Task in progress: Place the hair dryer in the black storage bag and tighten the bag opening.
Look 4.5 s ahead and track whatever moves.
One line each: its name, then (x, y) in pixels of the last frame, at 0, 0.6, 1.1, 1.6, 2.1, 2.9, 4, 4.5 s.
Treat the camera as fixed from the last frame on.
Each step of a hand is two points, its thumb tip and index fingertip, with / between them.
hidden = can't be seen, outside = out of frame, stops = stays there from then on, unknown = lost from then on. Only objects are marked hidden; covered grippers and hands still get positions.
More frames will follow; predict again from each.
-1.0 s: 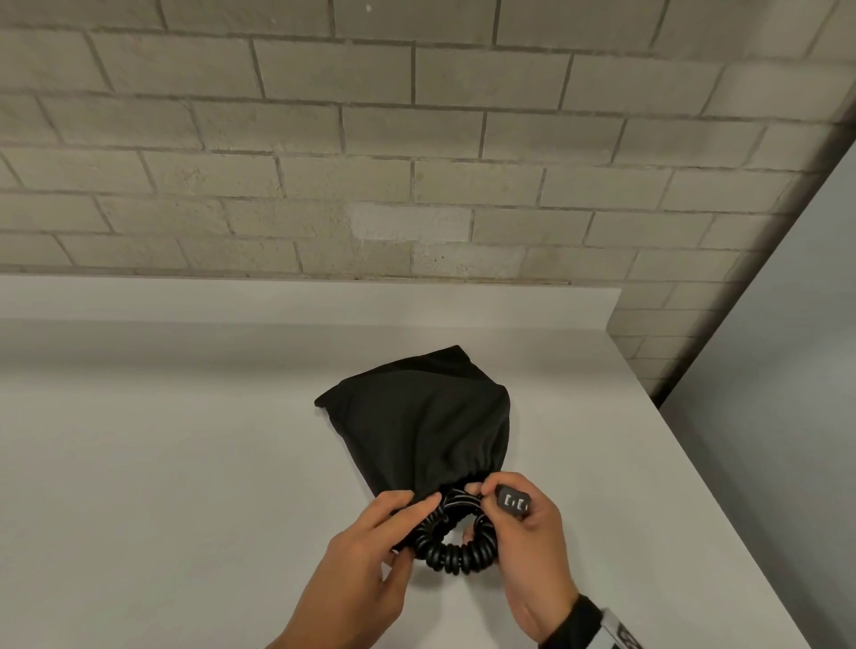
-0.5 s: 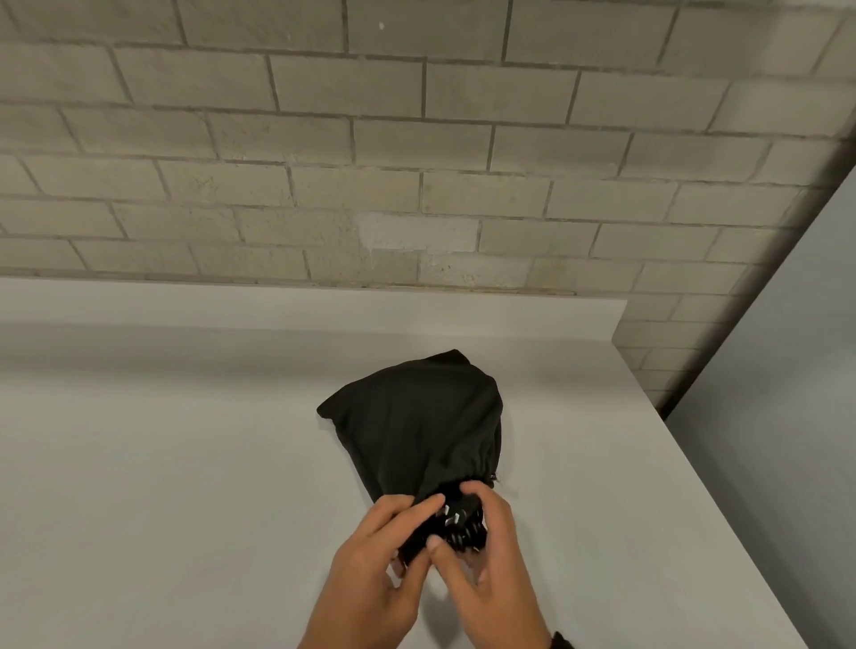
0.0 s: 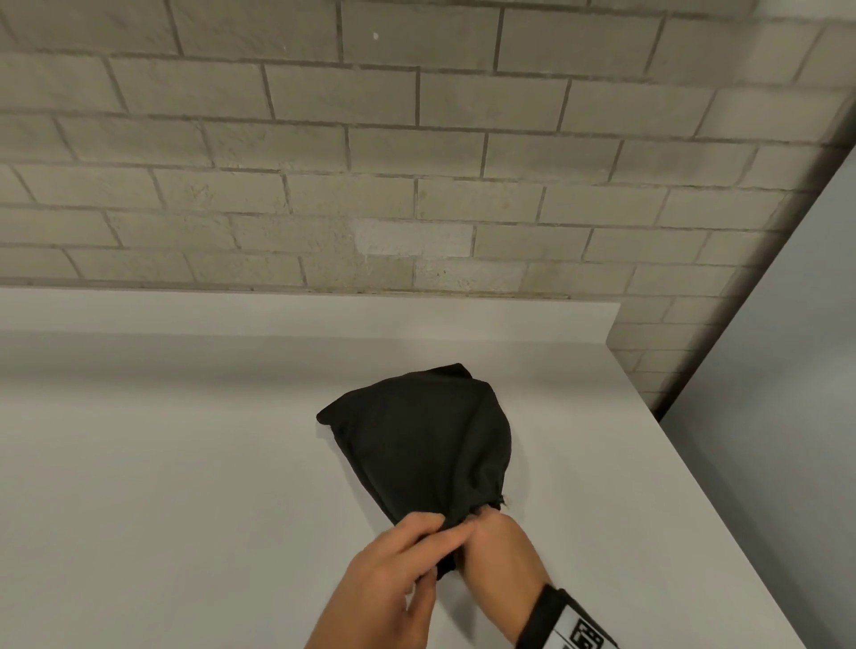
black drawstring storage bag: (423, 444) (415, 447) (409, 464) (410, 473) (407, 481) (414, 467) (353, 364) (344, 357)
left hand: (438, 585)/(488, 543) (414, 590)/(457, 557) (365, 610)/(362, 544) (320, 614)/(324, 592) (214, 621)/(246, 602) (424, 497)/(397, 461) (342, 412)/(348, 390) (332, 395)/(334, 380)
right hand: (435, 532)/(419, 536) (420, 561)/(411, 560) (472, 530)/(487, 493) (521, 559)/(518, 561) (593, 581)/(599, 577) (431, 506)/(448, 481) (338, 384)/(358, 363) (332, 374)/(350, 365)

